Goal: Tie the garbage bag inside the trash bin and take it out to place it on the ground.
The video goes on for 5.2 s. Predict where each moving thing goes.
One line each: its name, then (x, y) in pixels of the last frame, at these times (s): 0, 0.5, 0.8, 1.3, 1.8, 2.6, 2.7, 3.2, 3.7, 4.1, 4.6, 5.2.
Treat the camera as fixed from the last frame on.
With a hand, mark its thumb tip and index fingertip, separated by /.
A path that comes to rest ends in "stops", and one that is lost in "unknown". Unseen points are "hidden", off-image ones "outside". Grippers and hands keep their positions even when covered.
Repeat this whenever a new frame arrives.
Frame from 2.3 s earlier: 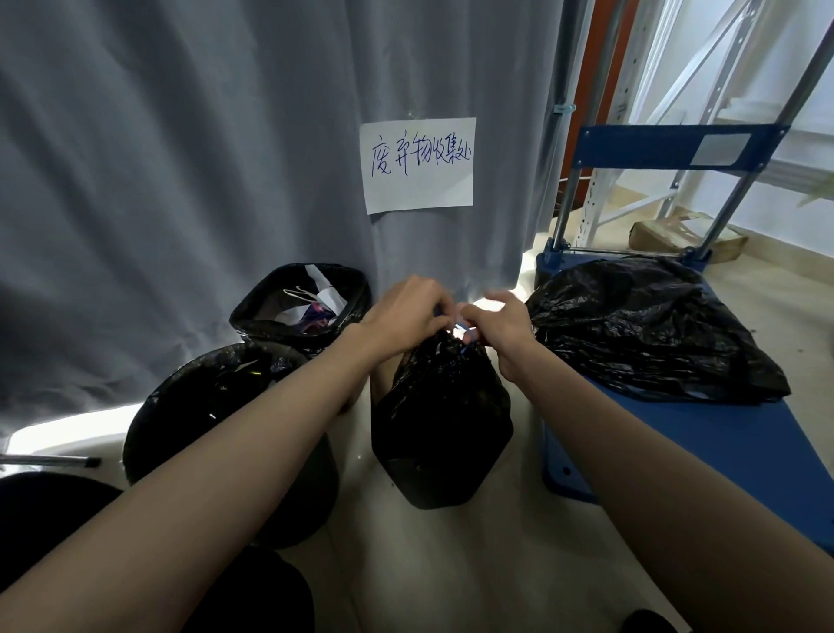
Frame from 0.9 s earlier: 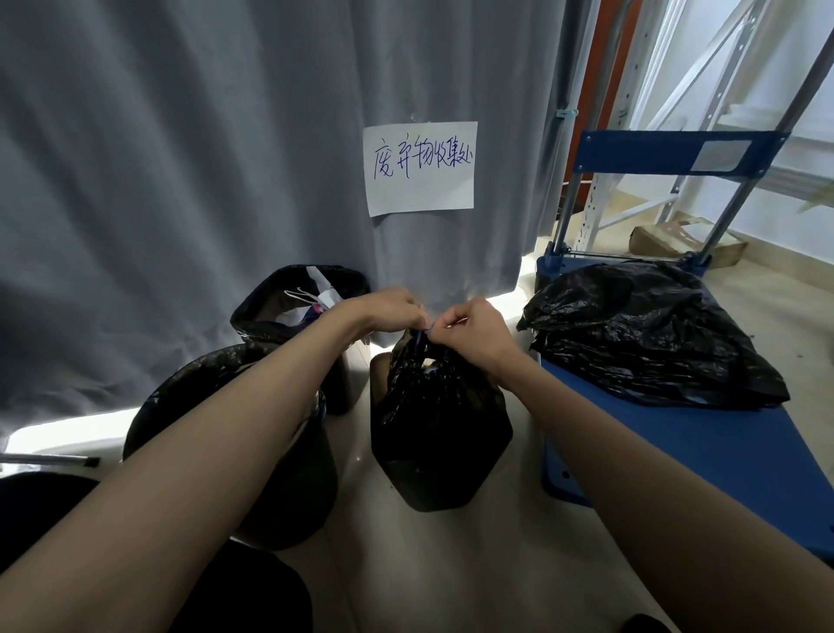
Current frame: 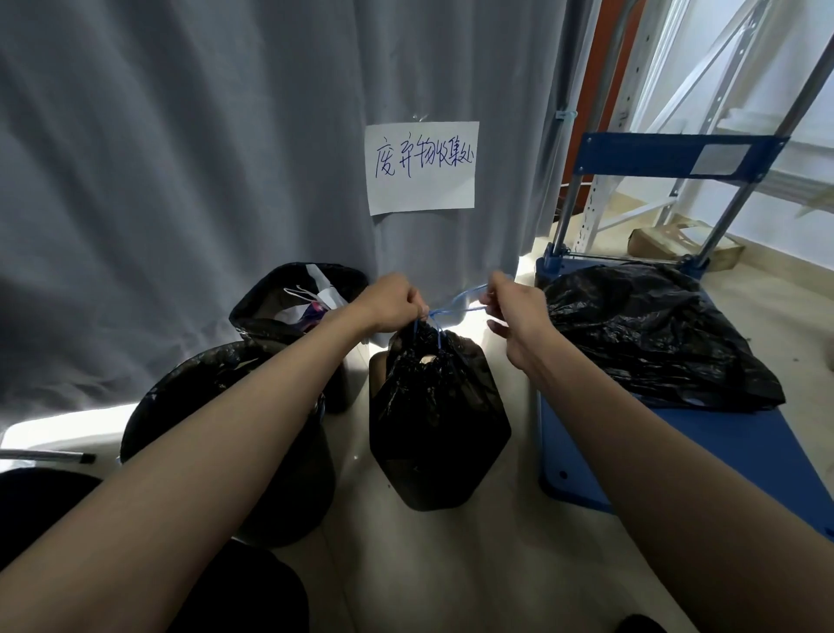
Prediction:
filled black garbage bag with blue drawstring: (434, 376) (434, 377) (433, 378) (432, 380) (430, 388) (434, 390) (433, 389) (422, 392) (423, 390) (425, 389) (430, 391) (433, 386)
left hand: (422, 307)/(422, 319) (429, 306)/(424, 317) (425, 307)/(413, 317) (414, 320)/(414, 323) (407, 300)/(408, 306) (394, 303)/(396, 305) (408, 302)/(405, 296) (431, 322)/(390, 335) (435, 334)/(418, 331) (427, 332)/(420, 327) (412, 334)/(412, 327) (416, 326)/(419, 317)
right hand: (488, 289)/(484, 294) (454, 303)/(450, 299) (457, 337)/(459, 332) (450, 336)/(468, 349) (454, 370)/(462, 386) (454, 341)/(461, 366) (442, 342)/(459, 372) (422, 392)/(454, 384) (441, 391)/(455, 374) (437, 357)/(453, 374) (458, 331)/(425, 333) (448, 317)/(438, 316)

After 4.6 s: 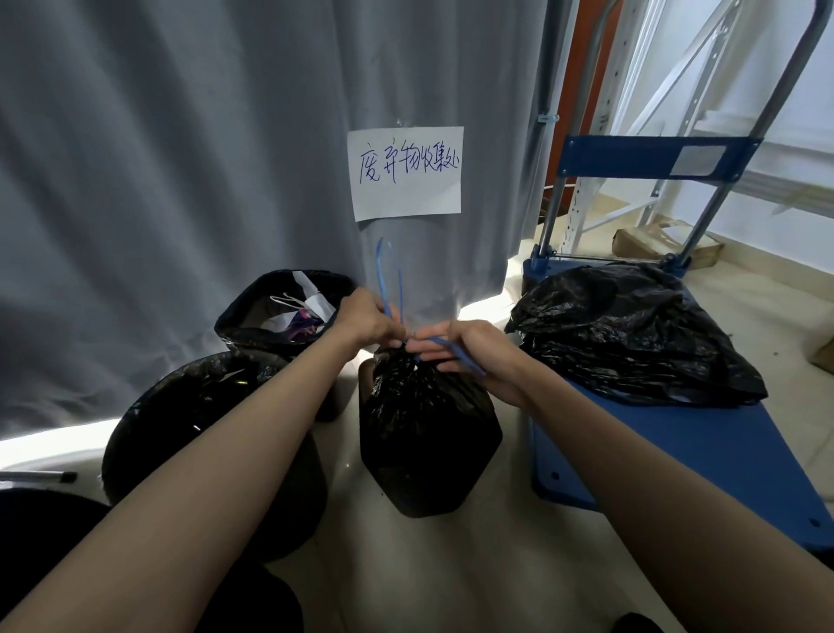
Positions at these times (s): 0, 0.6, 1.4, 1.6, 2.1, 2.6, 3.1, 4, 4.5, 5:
left hand: (401, 340)/(400, 333) (404, 332)/(407, 322) (440, 323)/(434, 319) (431, 342)/(431, 326) (450, 344)/(455, 333) (442, 344)/(444, 342) (409, 341)/(415, 348) (423, 339)/(424, 341) (408, 330)/(414, 330) (402, 322)/(408, 327)
right hand: (446, 336)/(413, 339) (436, 322)/(426, 321) (430, 329)/(432, 333) (433, 323)/(435, 327) (445, 329)/(447, 334) (444, 330)/(445, 318) (428, 352)/(426, 349) (425, 342)/(432, 346) (431, 345)/(432, 349) (423, 381)/(434, 382)

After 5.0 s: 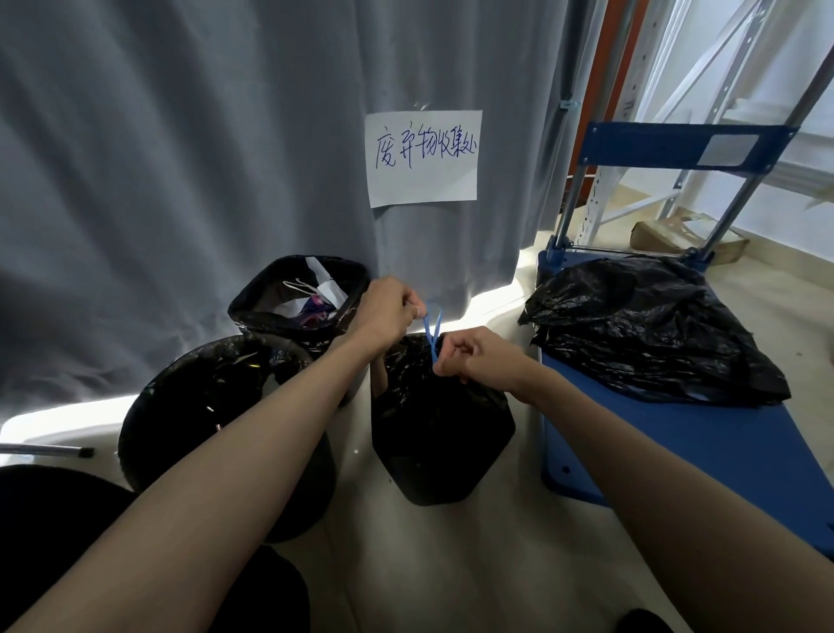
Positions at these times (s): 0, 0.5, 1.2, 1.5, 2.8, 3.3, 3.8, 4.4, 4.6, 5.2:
filled black garbage bag with blue drawstring: (435, 388) (438, 393) (439, 404) (442, 391) (472, 137) (463, 248) (471, 300) (466, 310) (477, 291) (477, 306)
left hand: (416, 310)/(422, 315) (421, 324)/(419, 315) (429, 393)/(412, 382) (431, 351)/(412, 349) (469, 3)/(452, 23) (460, 204)/(461, 206) (468, 272)/(452, 268) (451, 283)/(452, 278) (447, 255)/(460, 246) (456, 304)/(471, 274)
right hand: (436, 370)/(448, 371) (427, 360)/(443, 370) (439, 378)/(437, 369) (447, 344)/(445, 345) (514, 10)/(505, 7) (479, 208)/(487, 215) (498, 282)/(492, 273) (474, 300)/(467, 292) (488, 269)/(484, 271) (482, 307)/(481, 280)

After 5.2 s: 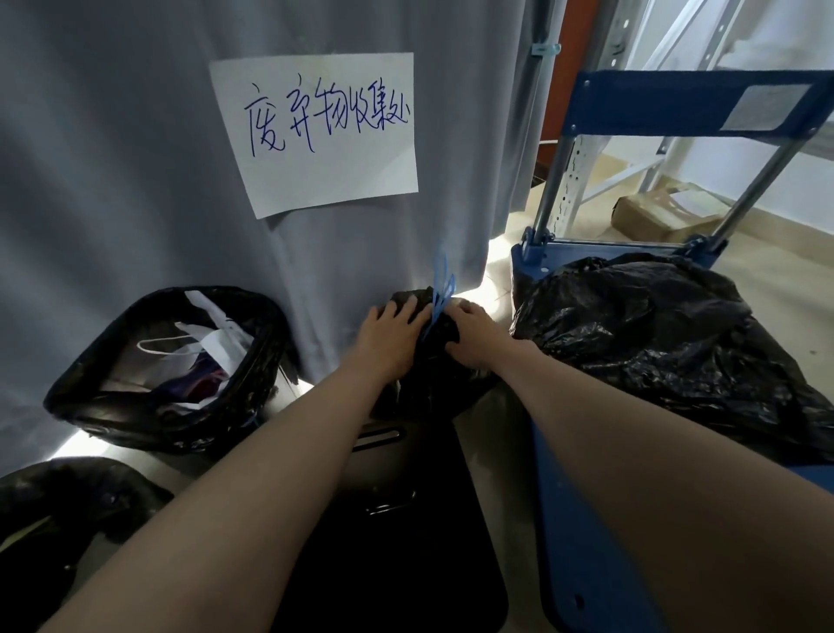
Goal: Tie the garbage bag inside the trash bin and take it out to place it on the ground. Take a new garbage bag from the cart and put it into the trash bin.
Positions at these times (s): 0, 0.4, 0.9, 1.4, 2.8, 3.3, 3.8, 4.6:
empty black garbage bag: (665, 339) (665, 339) (665, 339) (652, 354) (679, 352) (698, 358) (547, 373) (504, 340)
left hand: (410, 344)/(427, 298) (418, 345)/(425, 288) (443, 331)/(439, 281) (592, 352)/(580, 306) (632, 331)/(634, 329) (744, 147)/(762, 149) (415, 224)/(409, 221) (421, 230)/(394, 129)
right hand: (446, 347)/(442, 306) (460, 324)/(468, 295) (475, 328)/(483, 291) (656, 362)/(659, 326) (678, 384)/(695, 335) (801, 282)/(817, 251) (810, 267)/(779, 216) (561, 91)/(523, 66)

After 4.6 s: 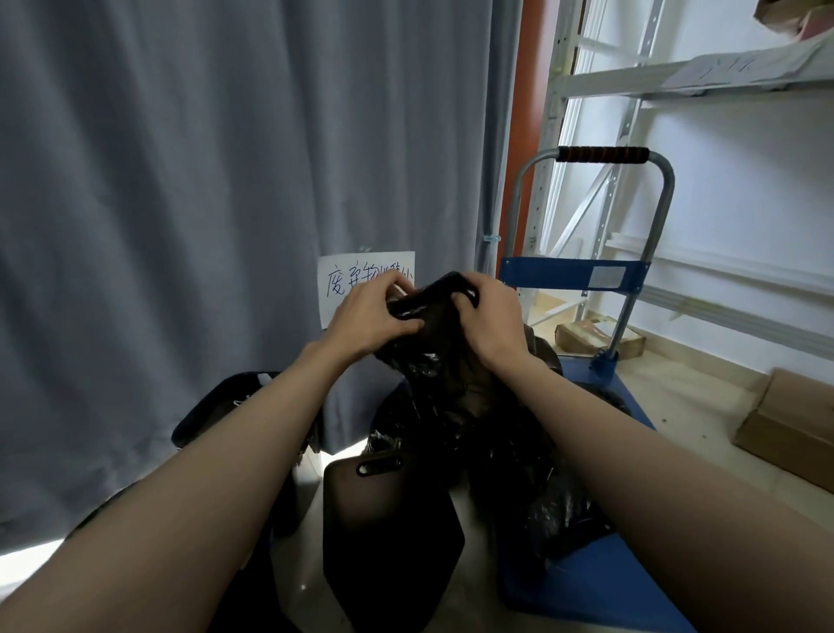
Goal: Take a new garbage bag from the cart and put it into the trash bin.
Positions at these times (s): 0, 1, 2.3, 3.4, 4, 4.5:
empty black garbage bag: (450, 368) (373, 421) (358, 436) (383, 503) (384, 475) (393, 481)
left hand: (419, 325)/(412, 297) (366, 389)/(377, 353) (356, 361)/(360, 346) (364, 498)/(372, 483) (328, 445)/(336, 429) (333, 447)/(344, 437)
right hand: (458, 289)/(449, 281) (427, 402)/(404, 367) (393, 425)/(377, 419) (407, 539)/(385, 496) (429, 454)/(413, 431) (442, 444)/(442, 434)

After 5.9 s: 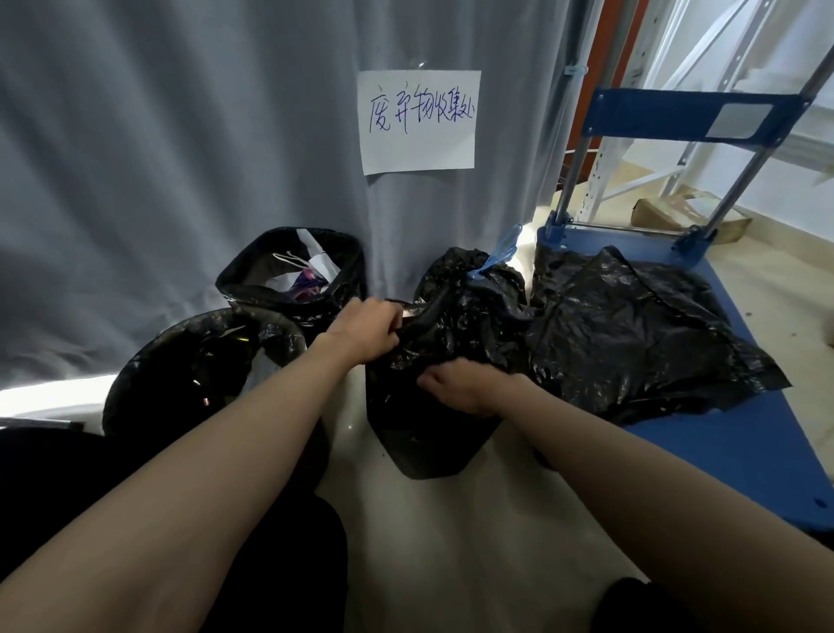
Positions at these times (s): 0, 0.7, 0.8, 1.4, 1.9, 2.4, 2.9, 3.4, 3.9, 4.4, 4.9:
empty black garbage bag: (440, 350) (439, 359) (438, 359) (440, 365) (440, 365) (439, 366) (435, 373) (434, 379) (433, 373) stops
left hand: (394, 333)/(396, 326) (387, 354)/(391, 346) (381, 362)/(387, 356) (348, 401)/(352, 400) (369, 368)/(372, 360) (423, 420)/(423, 405) (400, 450)/(401, 452) (386, 409)/(377, 405) (377, 385)/(371, 358) (400, 339)/(395, 310) (365, 329)/(350, 333)
right hand: (421, 378)/(422, 381) (487, 322)/(485, 325) (493, 342)/(492, 346) (516, 411)/(511, 417) (519, 369)/(522, 378) (515, 397)/(529, 390) (494, 425)/(493, 390) (495, 422)/(492, 387) (504, 401)/(496, 357) (462, 337)/(471, 308) (478, 336)/(491, 328)

